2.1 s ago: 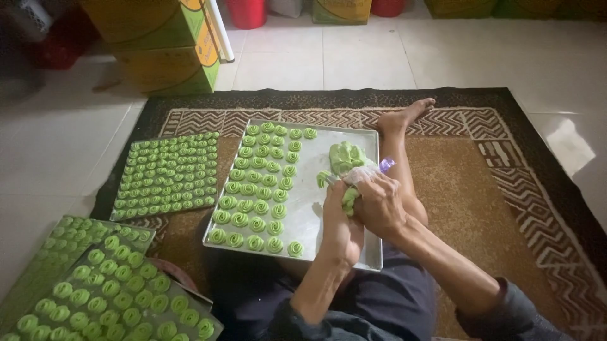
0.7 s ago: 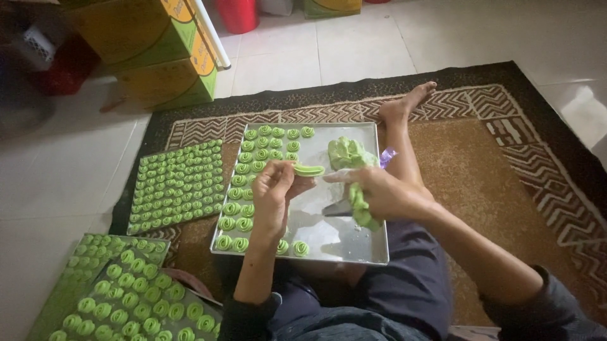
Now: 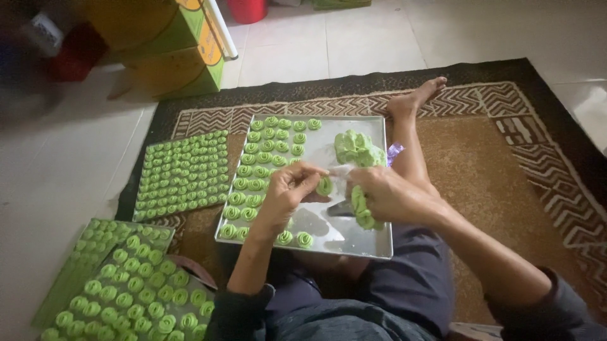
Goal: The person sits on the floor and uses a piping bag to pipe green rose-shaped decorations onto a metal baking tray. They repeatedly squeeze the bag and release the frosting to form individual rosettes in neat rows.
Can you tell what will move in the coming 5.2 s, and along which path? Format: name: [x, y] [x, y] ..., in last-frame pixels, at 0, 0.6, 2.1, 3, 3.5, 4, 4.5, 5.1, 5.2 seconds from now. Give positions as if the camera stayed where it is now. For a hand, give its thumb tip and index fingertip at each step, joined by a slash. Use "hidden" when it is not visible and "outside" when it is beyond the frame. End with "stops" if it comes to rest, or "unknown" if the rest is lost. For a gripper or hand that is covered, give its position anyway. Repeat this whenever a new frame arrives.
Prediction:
metal piping nozzle with green dough: [357, 208] [362, 203] [362, 161] [343, 174] [339, 178] [344, 178] [352, 180] stops
green dough rosette: [324, 187] [302, 224] hidden [313, 224] stops
left hand: [321, 171]/[328, 171] [303, 219]/[307, 217] [340, 159]/[346, 145] [334, 159]/[350, 155] [328, 162]/[346, 154] [339, 160]/[349, 150] [347, 164]/[359, 151] stops
right hand: [363, 208]/[346, 198] [340, 212]/[348, 201] [360, 162]/[359, 142] [370, 174]/[341, 161] [354, 190]/[329, 166] [351, 179]/[342, 153] [364, 175]/[356, 175] [362, 171]/[355, 162] [363, 169]/[357, 161]

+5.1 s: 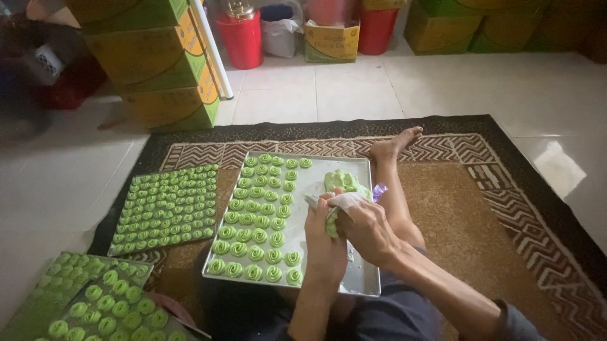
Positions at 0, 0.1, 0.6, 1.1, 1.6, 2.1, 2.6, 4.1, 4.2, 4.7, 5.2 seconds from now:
metal piping nozzle with green dough: [328, 216] [330, 216] [335, 217] [339, 219] [340, 218] [361, 199] [356, 216] [340, 238] [346, 233] stops
green dough rosette: hidden hidden [313, 197] [317, 198] [318, 202] [330, 194] [326, 223] [311, 212] [307, 219] [290, 237] [286, 241]
left hand: [323, 201]/[335, 194] [325, 202]/[336, 191] [328, 203]/[335, 197] [333, 201]/[341, 200] [336, 204]/[341, 199] [325, 216]/[326, 212] [326, 213]/[328, 214] [307, 201]/[310, 200] [305, 206]/[308, 207] [294, 232]/[296, 236] [288, 234]/[300, 225]
right hand: [337, 210]/[331, 202] [338, 209]/[333, 201] [342, 213]/[339, 207] [348, 215]/[346, 209] [354, 212]/[347, 206] [364, 198]/[354, 190] [359, 209]/[349, 206] [353, 235]/[336, 231] [350, 224]/[331, 217] [350, 224]/[342, 214] [341, 229]/[333, 226]

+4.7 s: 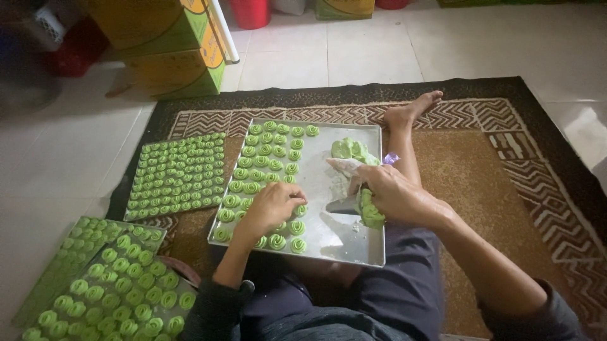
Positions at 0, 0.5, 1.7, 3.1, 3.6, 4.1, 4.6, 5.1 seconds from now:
metal piping nozzle with green dough: [361, 207] [361, 209] [362, 210] [323, 185] [314, 189] [316, 190] [327, 191] [327, 189]
left hand: [303, 206]/[305, 209] [297, 208]/[309, 198] [284, 220]/[311, 216] [300, 169]/[318, 162] [294, 177]/[312, 167] [301, 170]/[312, 168] [325, 174]/[333, 169] [321, 171]/[328, 167]
right hand: [363, 199]/[354, 189] [354, 205]/[344, 202] [358, 204]/[344, 199] [338, 193]/[332, 171] [320, 190]/[308, 171] [317, 202]/[321, 192] [335, 188]/[331, 184] [330, 190]/[326, 177]

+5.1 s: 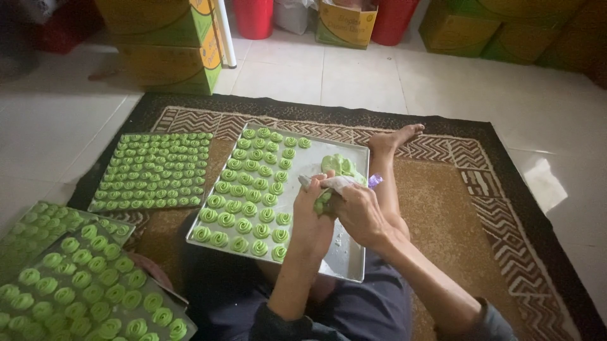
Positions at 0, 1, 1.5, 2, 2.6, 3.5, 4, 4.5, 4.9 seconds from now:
metal piping nozzle with green dough: [320, 197] [331, 200] [334, 201] [346, 194] [365, 187] [345, 215] [342, 218] [352, 208] [353, 209]
green dough rosette: hidden [308, 177] [314, 183] [322, 180] [337, 184] [314, 177] [319, 192] [294, 202] [292, 202]
left hand: [315, 179]/[322, 177] [324, 185]/[335, 182] [333, 183]/[343, 182] [332, 184]/[351, 177] [330, 175]/[335, 164] [300, 170]/[306, 171] [318, 180]/[322, 180] [296, 198]/[299, 197] [291, 200]/[295, 199]
right hand: [324, 198]/[321, 185] [336, 201]/[335, 194] [344, 199]/[339, 192] [351, 193]/[345, 183] [363, 189]/[361, 175] [353, 215]/[332, 203] [356, 218]/[339, 210] [366, 206]/[355, 201] [365, 208]/[355, 201]

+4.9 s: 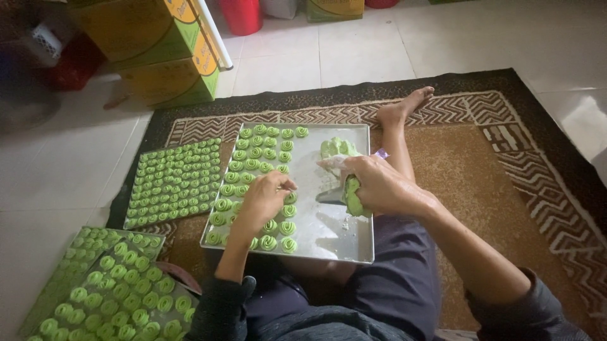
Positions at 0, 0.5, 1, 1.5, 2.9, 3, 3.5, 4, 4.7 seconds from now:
metal piping nozzle with green dough: [346, 196] [347, 197] [348, 185] [341, 176] [304, 184] [301, 184] [315, 184] [318, 184] [324, 187]
left hand: [289, 195]/[293, 193] [279, 195]/[304, 187] [292, 181]/[307, 167] [343, 161]/[350, 150] [285, 174]/[313, 155] [284, 175]/[310, 156] [316, 170]/[320, 152] [303, 166]/[320, 155] [316, 173]/[329, 166]
right hand: [358, 193]/[348, 187] [362, 194]/[350, 190] [348, 186]/[334, 171] [349, 182]/[349, 154] [314, 193]/[298, 178] [310, 202]/[295, 189] [326, 187]/[332, 180] [322, 210]/[317, 178] [328, 181]/[322, 174]

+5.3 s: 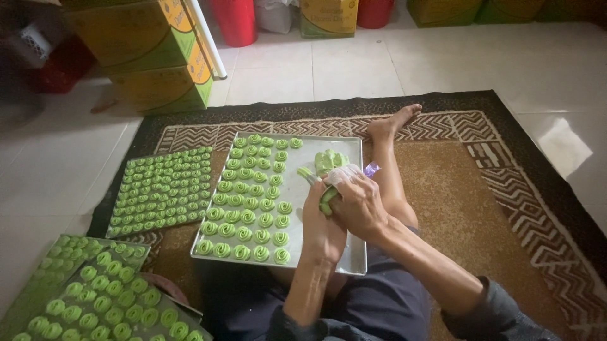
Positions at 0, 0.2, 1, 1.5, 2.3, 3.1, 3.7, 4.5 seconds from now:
metal piping nozzle with green dough: [324, 194] [326, 194] [353, 172] [365, 181] [345, 205] [344, 202] [356, 197] [351, 198]
green dough rosette: [303, 171] [305, 174] [324, 166] [332, 187] [301, 168] [306, 178] [290, 191] [291, 192]
left hand: [319, 178]/[333, 173] [323, 178]/[334, 175] [345, 169]/[350, 171] [334, 180]/[336, 171] [284, 164]/[287, 169] [304, 170]/[307, 170] [293, 189]/[295, 188] [279, 192]/[302, 186]
right hand: [336, 189]/[331, 184] [337, 191]/[335, 186] [352, 167]/[343, 158] [371, 181]/[349, 171] [357, 207]/[325, 200] [351, 206]/[333, 197] [361, 197]/[345, 187] [357, 197]/[341, 191]

